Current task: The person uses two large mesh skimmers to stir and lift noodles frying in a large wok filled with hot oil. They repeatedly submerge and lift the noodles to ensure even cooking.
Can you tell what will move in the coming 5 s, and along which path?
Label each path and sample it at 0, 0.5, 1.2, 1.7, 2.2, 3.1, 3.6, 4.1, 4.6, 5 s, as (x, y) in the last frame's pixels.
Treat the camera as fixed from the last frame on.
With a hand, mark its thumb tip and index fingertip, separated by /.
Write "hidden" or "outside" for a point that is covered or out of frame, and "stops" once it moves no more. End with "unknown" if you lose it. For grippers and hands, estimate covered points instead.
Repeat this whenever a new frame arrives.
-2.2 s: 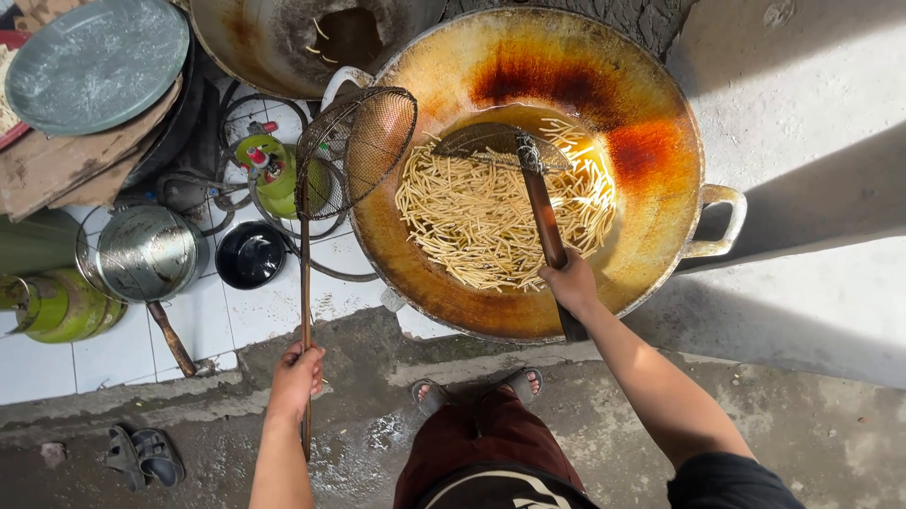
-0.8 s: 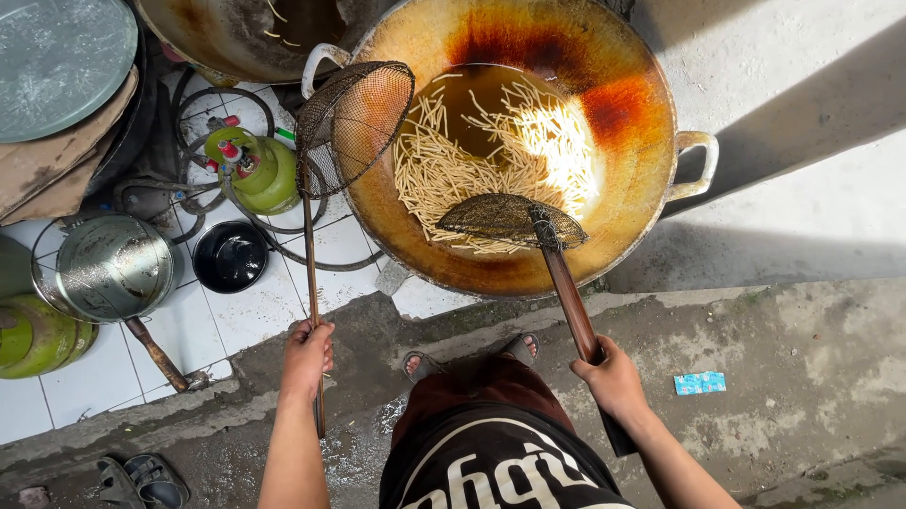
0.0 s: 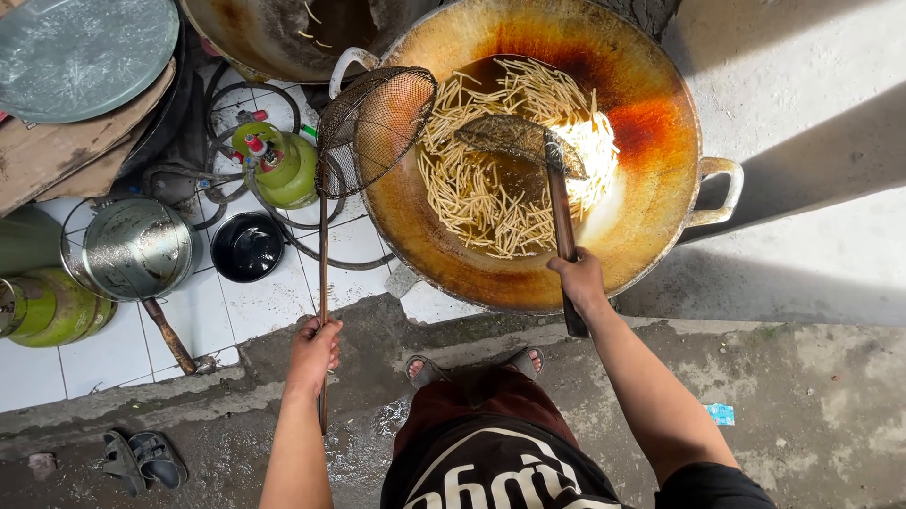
mesh skimmer with wide wooden handle: (522, 146) (525, 106) (510, 181) (604, 97) (577, 150) (625, 97) (555, 142) (528, 190) (494, 224) (505, 201)
batch of pale fried noodles: (512, 163) (508, 182) (509, 166) (514, 171) (515, 185) (519, 165) (510, 182) (511, 169) (502, 173) (499, 178)
right hand: (551, 264)/(565, 252) (548, 230)/(562, 220) (559, 322)/(566, 301) (617, 326)/(631, 301) (603, 318)/(606, 307) (602, 219)/(606, 213) (588, 291)/(591, 266) (602, 365)/(608, 322) (572, 376)/(569, 339) (564, 333)/(564, 309)

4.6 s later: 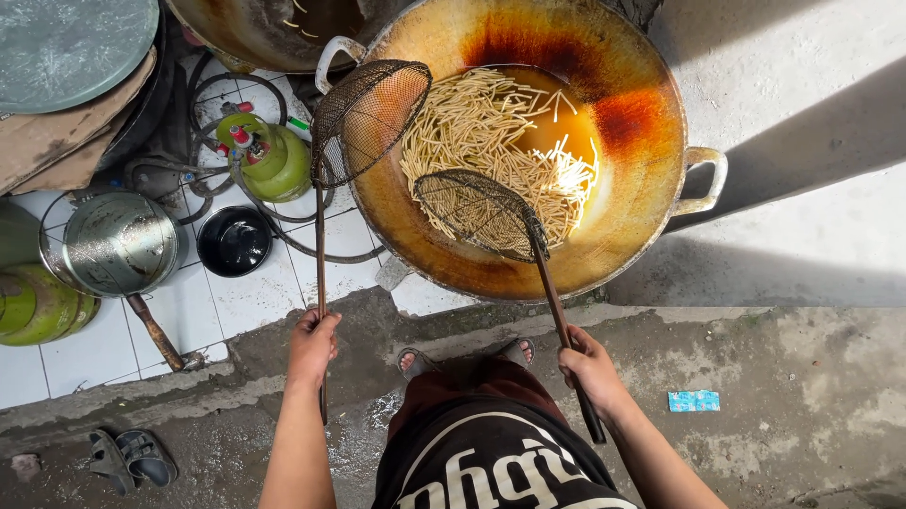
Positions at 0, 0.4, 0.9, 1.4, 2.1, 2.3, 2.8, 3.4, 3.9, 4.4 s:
mesh skimmer with wide wooden handle: (483, 213) (493, 191) (553, 138) (629, 117) (624, 108) (591, 116) (563, 67) (515, 62) (509, 55) (517, 79)
batch of pale fried noodles: (490, 161) (487, 167) (502, 155) (501, 158) (501, 158) (502, 148) (490, 165) (488, 156) (468, 163) (480, 165)
right hand: (560, 362)/(558, 326) (552, 321)/(553, 297) (588, 280)/(598, 259) (619, 245)/(628, 241) (596, 223)/(604, 220) (580, 231)/(588, 224) (584, 210)/(590, 192) (524, 169)/(534, 158) (556, 181)/(558, 163) (560, 218)/(569, 196)

